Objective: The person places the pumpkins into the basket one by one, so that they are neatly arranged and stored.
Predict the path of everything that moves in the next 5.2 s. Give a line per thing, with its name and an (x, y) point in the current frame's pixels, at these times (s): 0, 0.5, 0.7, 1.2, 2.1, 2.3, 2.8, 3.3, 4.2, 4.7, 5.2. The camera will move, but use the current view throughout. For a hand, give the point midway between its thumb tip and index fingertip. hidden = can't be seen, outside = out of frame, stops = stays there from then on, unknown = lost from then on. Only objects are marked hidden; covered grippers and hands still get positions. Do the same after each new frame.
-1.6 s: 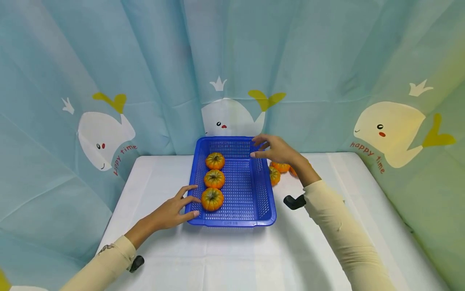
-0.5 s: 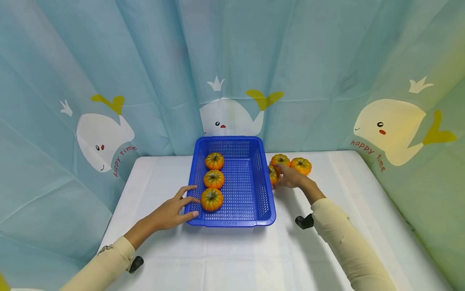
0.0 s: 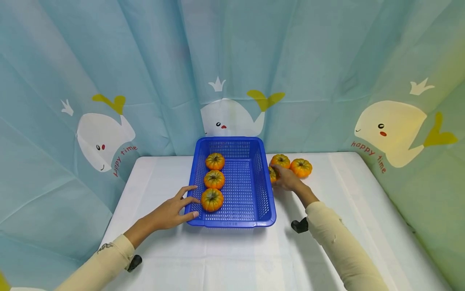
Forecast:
small orange pumpkin: (272, 175) (274, 174) (275, 172) (280, 166) (282, 165) (281, 165) (274, 160) (265, 159) (254, 158) (248, 155) (241, 158)
right hand: (279, 175) (282, 174) (284, 172) (290, 165) (291, 164) (290, 164) (283, 161) (275, 159) (264, 157) (257, 154) (251, 157)

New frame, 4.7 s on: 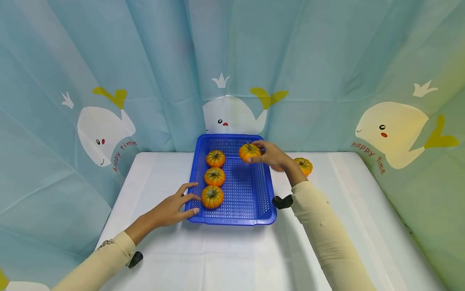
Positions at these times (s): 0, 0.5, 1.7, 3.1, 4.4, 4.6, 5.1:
small orange pumpkin: (250, 153) (243, 156) (238, 163) stops
right hand: (259, 153) (252, 155) (249, 162) (248, 159) (295, 156) (305, 159) (308, 164)

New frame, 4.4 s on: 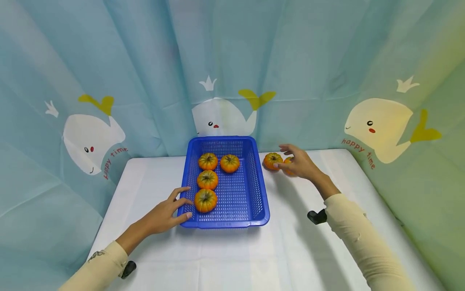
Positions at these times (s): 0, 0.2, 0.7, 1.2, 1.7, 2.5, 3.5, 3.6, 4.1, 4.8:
small orange pumpkin: (291, 167) (291, 167) (292, 165) (292, 166) (291, 166) (297, 164) (288, 156) (288, 156) (283, 159) (271, 163)
right hand: (286, 155) (296, 158) (300, 162) (302, 164) (302, 165) (306, 163) (297, 154) (296, 154) (293, 158) (279, 162)

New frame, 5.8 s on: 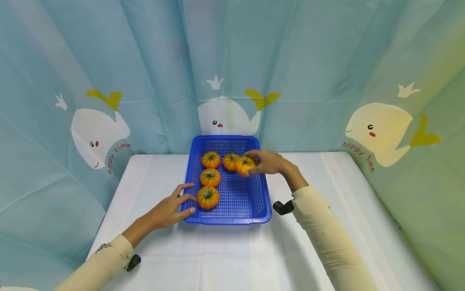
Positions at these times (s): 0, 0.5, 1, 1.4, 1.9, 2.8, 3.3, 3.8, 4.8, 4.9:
small orange pumpkin: (246, 166) (238, 170) (233, 176) stops
right hand: (253, 165) (247, 169) (242, 174) (241, 176) (242, 177) (240, 175) (236, 164) (260, 154) (287, 161) (287, 161)

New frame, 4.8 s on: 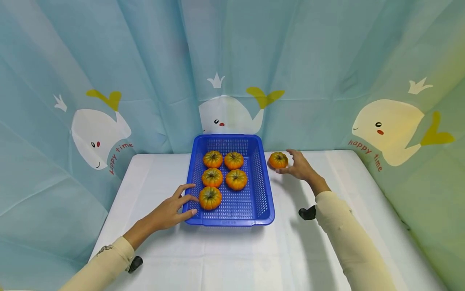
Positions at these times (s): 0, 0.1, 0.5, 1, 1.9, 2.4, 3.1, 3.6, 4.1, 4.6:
small orange pumpkin: (278, 161) (278, 161) (278, 161) (278, 160) (284, 162) (290, 164) (292, 165) (292, 162) (291, 161) (284, 158)
right hand: (291, 160) (291, 161) (290, 161) (290, 161) (296, 162) (300, 163) (302, 164) (302, 161) (301, 160) (293, 157)

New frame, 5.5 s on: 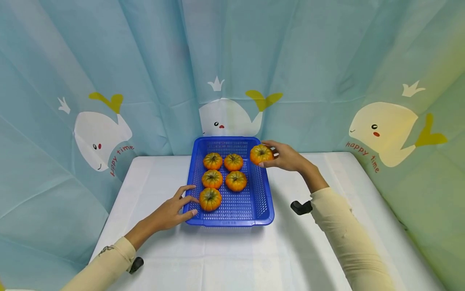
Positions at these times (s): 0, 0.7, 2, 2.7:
small orange pumpkin: (235, 181) (235, 181) (232, 194) (233, 202)
small orange pumpkin: (261, 155) (244, 156) (237, 177) (236, 181)
right hand: (270, 154) (254, 157) (246, 176) (246, 178)

